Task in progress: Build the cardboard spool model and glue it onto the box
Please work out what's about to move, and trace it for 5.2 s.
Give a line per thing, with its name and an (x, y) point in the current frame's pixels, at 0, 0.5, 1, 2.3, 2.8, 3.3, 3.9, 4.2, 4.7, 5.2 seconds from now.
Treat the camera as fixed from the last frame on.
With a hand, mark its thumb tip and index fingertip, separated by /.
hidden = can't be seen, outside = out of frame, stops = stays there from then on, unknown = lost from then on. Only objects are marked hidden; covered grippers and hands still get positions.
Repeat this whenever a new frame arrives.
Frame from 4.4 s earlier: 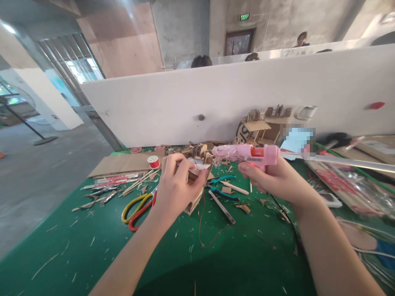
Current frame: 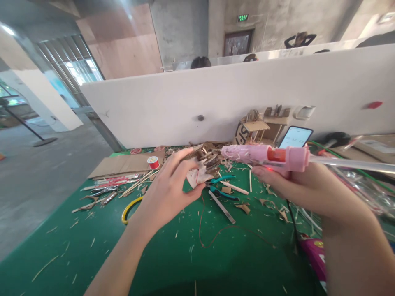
pink hot glue gun: hidden (266, 151) (239, 168) (247, 162) (227, 157) (218, 163) (225, 169) stops
cardboard box with spool model: (199, 171) (194, 194) hidden hidden (184, 211) (183, 204) (186, 196) (200, 208) (210, 221) (224, 231)
left hand: (198, 181)/(199, 169) (152, 179)/(162, 155) unknown

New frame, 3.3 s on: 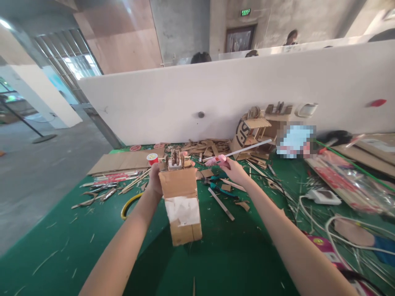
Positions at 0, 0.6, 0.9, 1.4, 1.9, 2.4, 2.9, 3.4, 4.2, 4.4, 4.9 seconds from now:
pink hot glue gun: (218, 160) (225, 167) stops
cardboard box with spool model: (181, 201) (185, 193) (199, 205) (209, 218) (223, 228) (219, 231) (220, 230) (218, 230) (218, 228) (217, 228) (219, 231)
left hand: (165, 164)/(184, 155) (171, 159)/(189, 154) (182, 164)/(196, 156) (183, 177)/(178, 169) (199, 198)/(197, 184) (195, 196)/(195, 186) (197, 194)/(194, 184) (191, 198)/(194, 183) (196, 191)/(201, 192) (195, 191)/(198, 194) (196, 194)/(196, 181)
right hand: (221, 166)/(219, 161) (225, 172)/(227, 173) (217, 166)/(211, 161) (220, 177)/(212, 176) (235, 181)/(226, 181) (236, 186)/(230, 186) (233, 186)/(226, 185) (229, 187)/(227, 183) (227, 191)/(223, 191) (227, 192)/(223, 192) (233, 196)/(222, 188)

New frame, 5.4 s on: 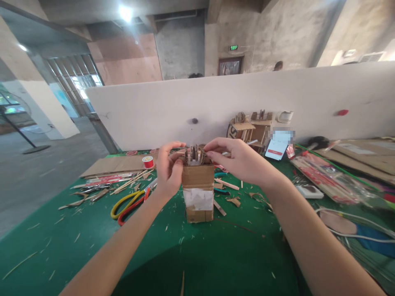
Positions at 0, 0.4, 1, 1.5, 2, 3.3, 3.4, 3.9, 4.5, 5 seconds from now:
left hand: (182, 159)/(182, 146) (180, 154)/(178, 145) (185, 160)/(186, 148) (194, 166)/(187, 150) (199, 166)/(183, 146) (197, 166)/(182, 142) (196, 166)/(182, 142) (196, 165)/(185, 143) (189, 162)/(188, 145) (185, 155)/(187, 154)
right hand: (208, 153)/(203, 154) (208, 157)/(205, 160) (206, 155)/(205, 160) (206, 155)/(206, 161) (207, 156)/(208, 162) (206, 156)/(199, 154) (206, 156)/(199, 147) (208, 158)/(198, 144) (209, 154)/(207, 130) (207, 152)/(211, 131)

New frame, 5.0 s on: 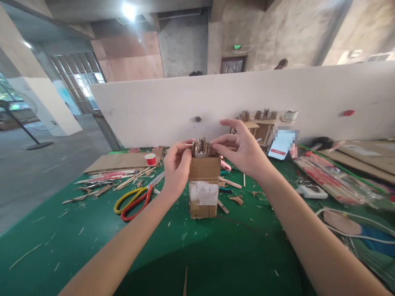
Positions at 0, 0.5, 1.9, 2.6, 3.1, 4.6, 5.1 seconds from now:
left hand: (191, 149)/(193, 149) (193, 153)/(195, 155) (192, 154)/(191, 148) (190, 152)/(193, 152) (195, 158)/(194, 148) (192, 161)/(188, 154) (191, 162)/(188, 156)
right hand: (214, 146)/(218, 126) (214, 149)/(217, 129) (222, 151)/(217, 131) (220, 150)/(215, 131) (221, 151)/(215, 131) (215, 153)/(209, 141) (214, 154)/(209, 139)

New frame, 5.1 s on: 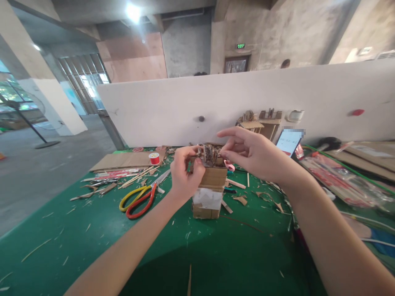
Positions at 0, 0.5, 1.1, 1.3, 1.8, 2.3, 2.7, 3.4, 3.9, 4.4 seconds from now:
left hand: (198, 160)/(195, 154) (199, 160)/(197, 155) (195, 159)/(194, 146) (201, 160)/(197, 144) (200, 156)/(193, 140) (200, 157)/(195, 143) (200, 157)/(195, 143) (198, 150)/(200, 143) (199, 151)/(199, 142) (199, 150)/(197, 139)
right hand: (221, 153)/(216, 138) (222, 152)/(216, 141) (227, 152)/(221, 136) (231, 141)/(230, 135) (241, 141)/(246, 150) (215, 158)/(205, 141) (212, 161)/(202, 145) (217, 157)/(205, 143) (219, 157)/(211, 155) (217, 158)/(218, 160)

